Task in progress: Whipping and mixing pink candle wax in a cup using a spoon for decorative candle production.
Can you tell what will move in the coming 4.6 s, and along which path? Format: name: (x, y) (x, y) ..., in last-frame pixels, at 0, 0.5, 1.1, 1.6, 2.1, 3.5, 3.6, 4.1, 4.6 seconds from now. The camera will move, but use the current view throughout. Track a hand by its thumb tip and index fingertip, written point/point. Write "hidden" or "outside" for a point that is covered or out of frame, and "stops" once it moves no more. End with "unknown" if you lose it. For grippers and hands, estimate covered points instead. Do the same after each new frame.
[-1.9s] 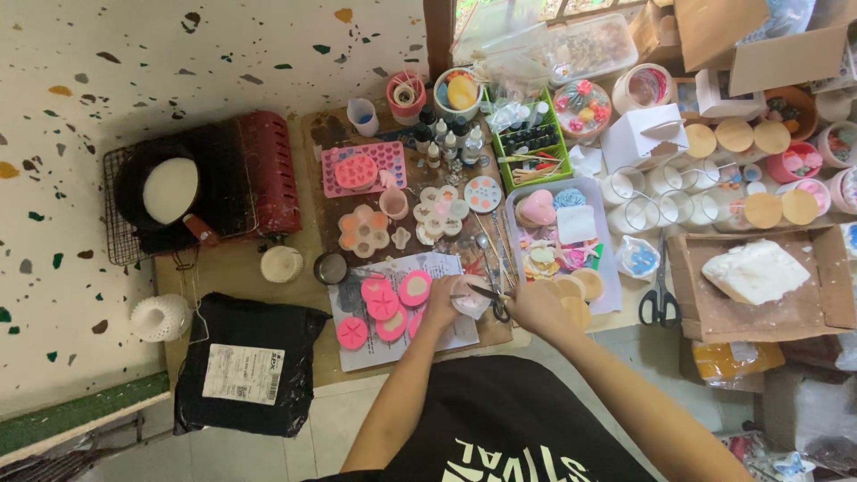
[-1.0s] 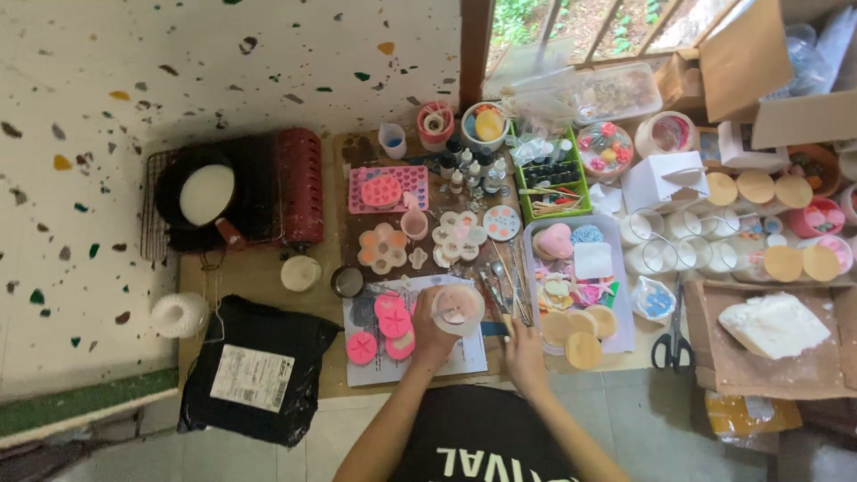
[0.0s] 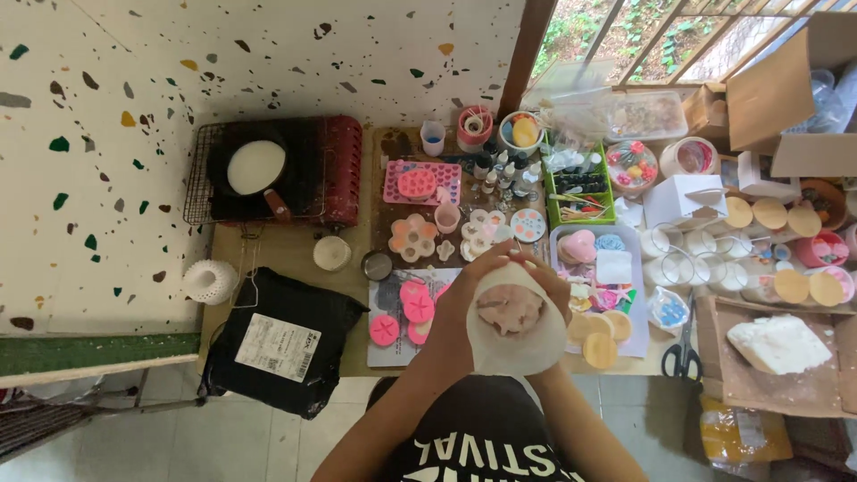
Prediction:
translucent cup of pink wax with spoon: (514, 321) (486, 326) (489, 356) (483, 260) (499, 399) (497, 357) (501, 357) (503, 352) (504, 346)
left hand: (520, 327)/(501, 267) (501, 348)/(488, 270) (491, 353)/(481, 288) (509, 332)/(489, 237) (505, 389)/(494, 314) (511, 346)/(497, 301) (514, 345)/(499, 300) (515, 348)/(525, 298) (512, 359)/(519, 290)
right hand: (535, 283)/(525, 258) (487, 305)/(510, 266) (493, 312)/(502, 289) (488, 309)/(533, 278) (492, 384)/(536, 349) (454, 390)/(531, 310) (458, 383)/(536, 316) (460, 371)/(551, 311) (469, 360)/(548, 307)

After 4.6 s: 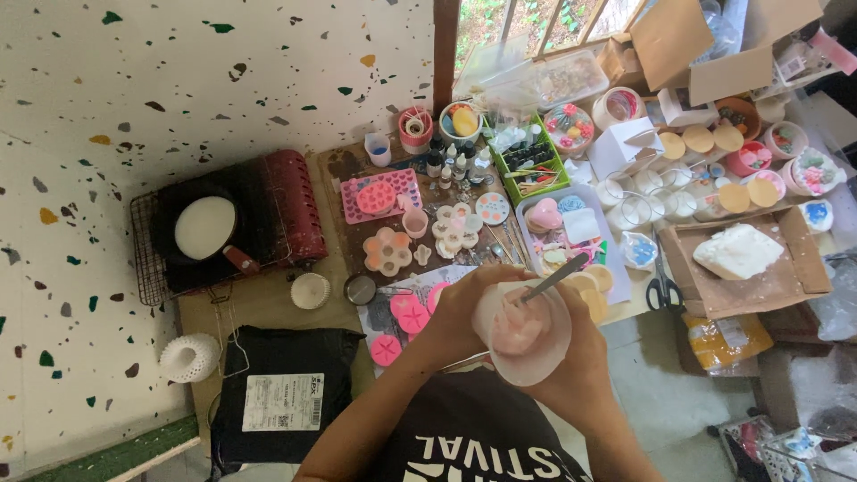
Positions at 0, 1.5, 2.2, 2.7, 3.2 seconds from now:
translucent cup of pink wax with spoon: (522, 332) (338, 164) (328, 161) stops
black saucepan of white wax: (201, 226) (201, 226) (206, 237) (131, 162) (284, 82)
left hand: (527, 340)/(518, 272) (321, 470)/(303, 473) (250, 473)/outside unknown
right hand: (487, 353)/(551, 282) (351, 183)/(364, 148) (280, 269)/(303, 256) (245, 210)/(259, 208) (410, 161)/(417, 168)

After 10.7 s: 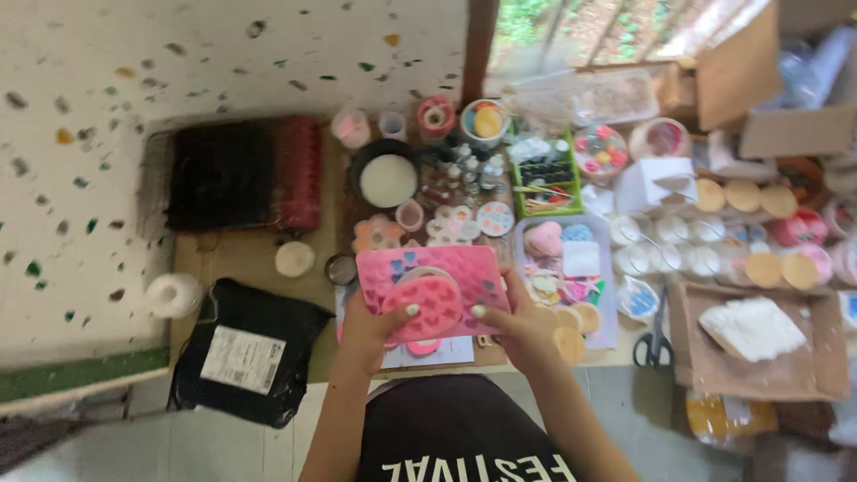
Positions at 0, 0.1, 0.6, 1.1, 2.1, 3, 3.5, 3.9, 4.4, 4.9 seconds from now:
stacked pink heart silicone molds: (431, 291) (443, 294) (512, 325) (526, 381) (646, 289) (636, 247) (494, 268) (357, 332) (308, 396) (296, 393)
flower-shaped mold with peach wax: (376, 236) (376, 236) (376, 236) (376, 236) (376, 236) (376, 236) (376, 236) (376, 236) (380, 254) (398, 277)
left hand: (411, 310)/(401, 279) (428, 311)/(416, 280) (483, 329)/(488, 303) (465, 315)/(501, 340) (372, 359)/(376, 369) outside (425, 349)/(436, 331) (352, 349)/(340, 334) (290, 418)/(289, 401) (276, 408)/(279, 392)
right hand: (484, 307)/(482, 267) (474, 315)/(490, 277) (523, 354)/(532, 326) (542, 414)/(543, 387) (650, 305)/(655, 285) (639, 259)/(641, 240) (501, 285)/(502, 270) (394, 318)/(389, 310) (398, 259)/(413, 266) (431, 271)/(426, 284)

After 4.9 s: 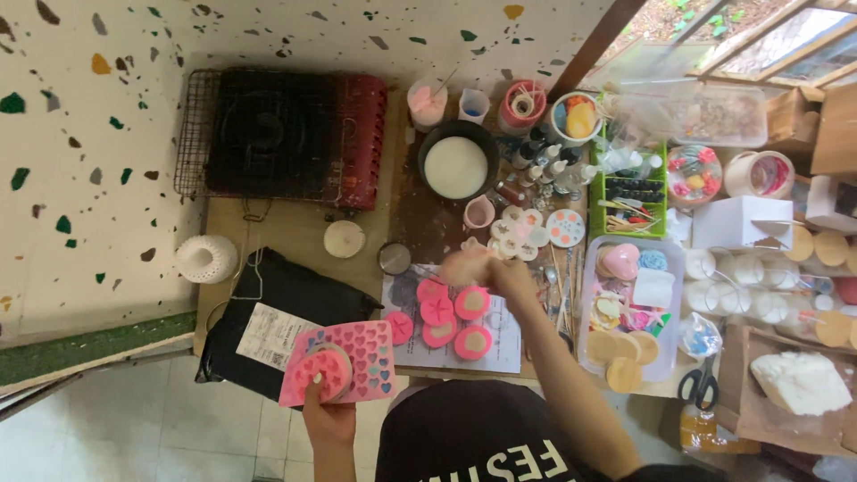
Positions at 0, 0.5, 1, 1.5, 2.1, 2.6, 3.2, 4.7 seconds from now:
stacked pink heart silicone molds: (337, 364) (360, 361) (371, 361) (386, 366) (449, 316) (490, 358) (622, 296) (555, 228)
flower-shaped mold with peach wax: (467, 265) (530, 235) (523, 229) (525, 230) (525, 230) (525, 230) (511, 229) (509, 227)
small round white flower mold: (565, 228) (565, 228) (565, 228) (565, 227) (579, 222) (497, 321) (657, 308) (559, 225)
left hand: (318, 379)/(319, 360) (338, 373)/(339, 353) (351, 373)/(351, 354) (366, 376)/(367, 358) (446, 329)/(431, 303) (456, 311)/(471, 308) (533, 255)/(538, 243) (560, 259)/(540, 232)
right hand: (492, 259)/(483, 271) (540, 250)/(541, 262) (529, 243)/(534, 255) (530, 242)/(538, 253) (571, 234)/(582, 227) (495, 325)/(499, 313) (647, 318)/(648, 290) (556, 223)/(568, 208)

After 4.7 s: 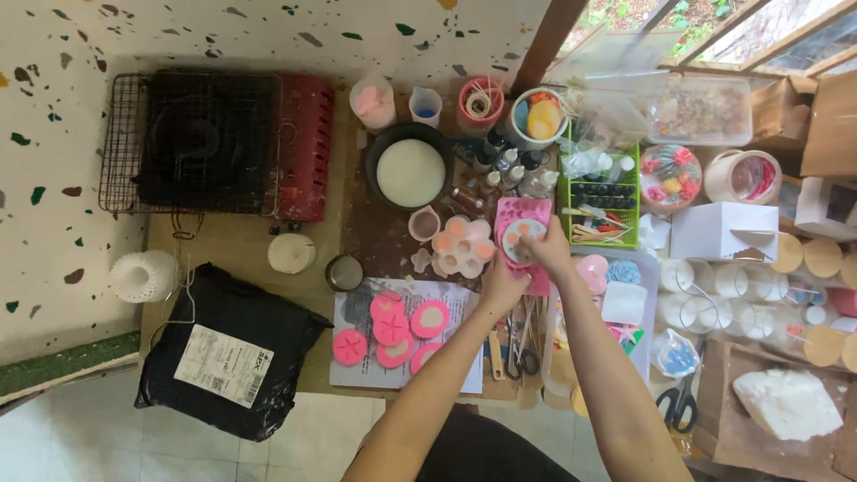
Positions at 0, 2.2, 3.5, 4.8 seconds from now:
right hand: (525, 235)/(539, 218) (397, 264)/(409, 255) (395, 274)/(403, 272) (427, 115)/(427, 127)

